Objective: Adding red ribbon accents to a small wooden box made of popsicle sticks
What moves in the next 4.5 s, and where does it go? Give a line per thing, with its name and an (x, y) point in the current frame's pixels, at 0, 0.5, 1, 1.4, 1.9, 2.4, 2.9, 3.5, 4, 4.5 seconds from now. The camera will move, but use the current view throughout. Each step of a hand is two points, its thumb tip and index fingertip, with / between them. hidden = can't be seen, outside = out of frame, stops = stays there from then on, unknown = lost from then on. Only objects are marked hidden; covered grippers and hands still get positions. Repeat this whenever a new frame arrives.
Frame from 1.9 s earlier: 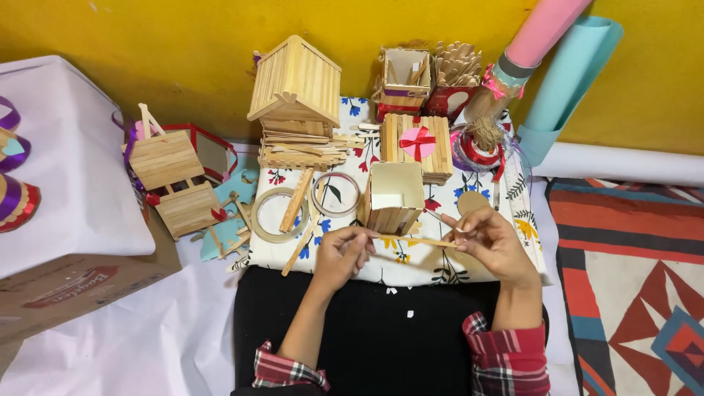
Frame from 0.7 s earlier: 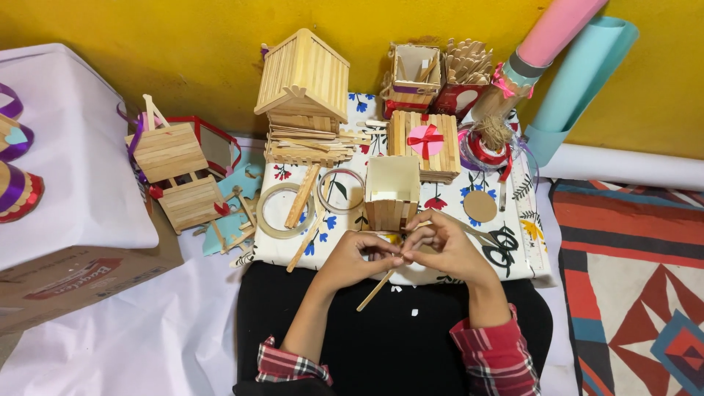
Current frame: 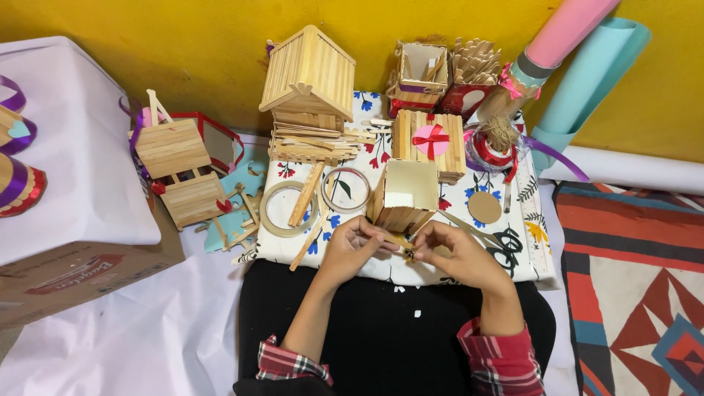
wooden popsicle stick: (404, 245) (410, 241) (422, 238) (423, 238) (410, 242) (419, 231) (419, 233) (418, 234) (428, 236) (419, 238)
left hand: (381, 236)/(376, 238) (392, 243)/(391, 244) (392, 243)/(391, 242) (394, 243)/(392, 242) (392, 243)/(393, 245) (397, 245)/(397, 240) (399, 248)/(397, 246) (404, 250)/(399, 242) (395, 244)/(401, 239) (394, 248)/(399, 234)
right hand: (417, 258)/(416, 248) (426, 244)/(426, 239) (406, 242)/(403, 242) (407, 242)/(405, 241) (422, 238)/(412, 238) (414, 240)/(408, 239) (414, 246)/(412, 235) (421, 245)/(421, 239) (411, 248)/(411, 244) (407, 249)/(425, 241)

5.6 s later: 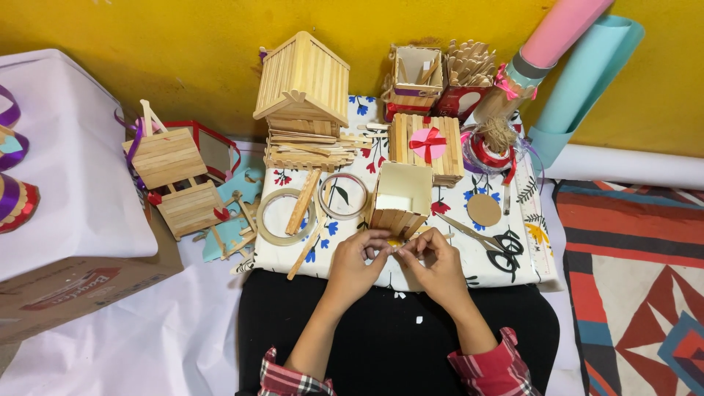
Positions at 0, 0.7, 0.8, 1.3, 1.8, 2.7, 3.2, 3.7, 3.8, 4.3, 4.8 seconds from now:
wooden popsicle stick: (416, 238) (418, 234) (417, 235) (420, 235) (414, 246) (406, 241) (391, 246) (406, 281) (410, 288) (384, 284) (377, 282)
left hand: (389, 252)/(390, 237) (391, 254)/(389, 240) (391, 254)/(387, 241) (389, 252)/(385, 245) (387, 253)/(379, 242) (369, 234)/(355, 221) (388, 248)/(385, 236) (405, 257)/(399, 222) (407, 270)/(400, 225) (403, 266)/(404, 258) (397, 261)/(402, 261)
right hand: (401, 253)/(419, 254) (398, 251)/(415, 251) (398, 250)/(416, 250) (397, 249)/(412, 251) (399, 248)/(402, 242) (443, 245)/(442, 237) (421, 250)/(425, 245) (411, 251)/(405, 248) (402, 255)/(396, 253) (407, 249)/(402, 247) (398, 259)/(399, 247)

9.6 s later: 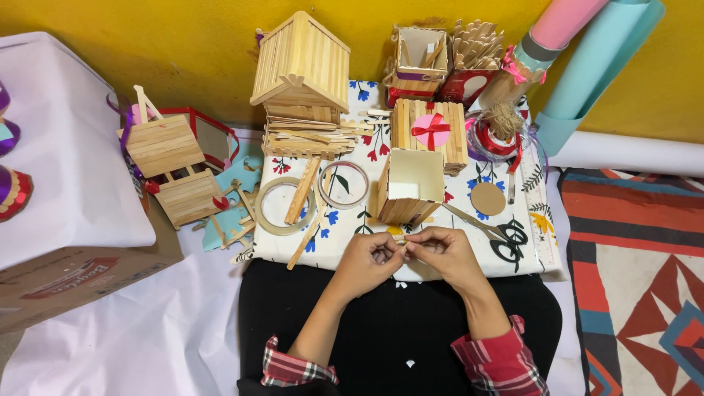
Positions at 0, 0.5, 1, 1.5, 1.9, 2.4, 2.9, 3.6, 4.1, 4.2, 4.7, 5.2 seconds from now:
open-top popsicle stick box: (410, 189) (410, 189) (410, 189) (410, 189) (410, 189) (410, 189) (410, 189) (410, 189) (395, 197) stops
wooden popsicle stick: (383, 267) (384, 268) (384, 268) (387, 267) (399, 245) (408, 237) (392, 257) (455, 212) (462, 196) (450, 206) (451, 210) (449, 204)
left hand: (400, 256)/(398, 259) (401, 254)/(400, 259) (402, 254)/(401, 259) (402, 250)/(402, 254) (400, 246)/(401, 249) (395, 238)/(398, 236) (386, 240)/(388, 242) (399, 226)/(368, 179) (402, 218)/(371, 182) (403, 218)/(369, 182) (409, 222)/(373, 188) (409, 219)/(374, 188)
right hand: (405, 250)/(406, 240) (408, 252)/(408, 241) (409, 250)/(407, 237) (414, 243)/(409, 229) (407, 237)/(409, 238) (458, 220)/(460, 218) (399, 259)/(391, 248) (453, 216)/(453, 211) (453, 216)/(449, 205) (433, 228)/(439, 216) (427, 230)/(440, 223) (434, 229)/(440, 214)

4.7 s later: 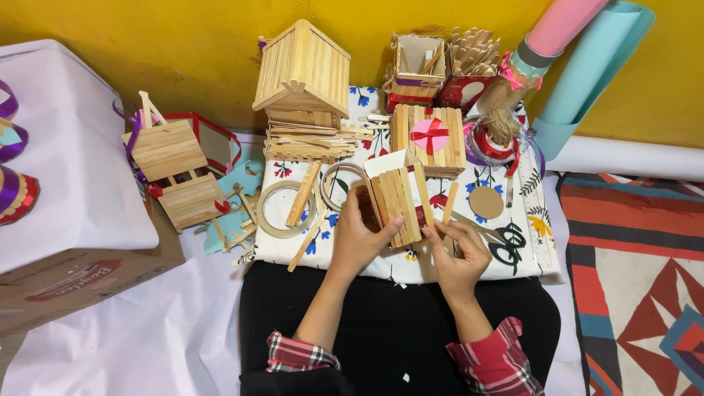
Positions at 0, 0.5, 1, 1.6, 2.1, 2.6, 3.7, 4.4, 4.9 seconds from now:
open-top popsicle stick box: (398, 200) (397, 200) (396, 201) (404, 203) (409, 203) (410, 204) (414, 205) (429, 194) (423, 198)
wooden popsicle stick: (449, 209) (447, 203) (438, 202) (445, 217) (431, 214) (429, 212) (434, 216) hidden hidden
left hand: (408, 220)/(372, 187) (408, 218)/(373, 188) (405, 215)/(371, 187) (405, 215)/(375, 172) (422, 237)/(380, 169) (423, 240)/(380, 170) (422, 256)/(384, 175) (423, 246)/(381, 170) (407, 233)/(374, 166)
right hand: (426, 228)/(438, 222) (432, 228)/(438, 213) (426, 229)/(430, 213) (439, 225)/(440, 222) (429, 224)/(436, 217) (427, 223)/(436, 218) (426, 219)/(447, 198) (482, 193)/(484, 199) (468, 205)/(465, 215)

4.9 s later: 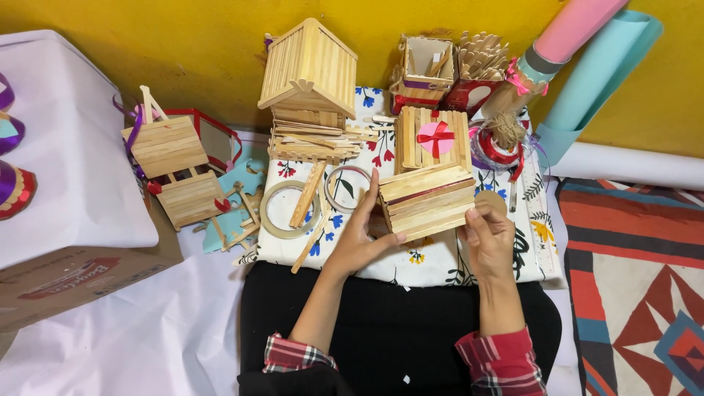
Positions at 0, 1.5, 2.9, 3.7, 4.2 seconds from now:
open-top popsicle stick box: (427, 201) (445, 191) (424, 189) stops
left hand: (411, 237)/(379, 169) (416, 236)/(387, 188) (405, 223)/(392, 204) (381, 210)/(372, 181) (351, 205)/(370, 194)
right hand: (471, 209)/(468, 220) (431, 230)/(461, 189) (432, 217)/(438, 198) (456, 219)/(464, 222) (439, 239)/(440, 241)

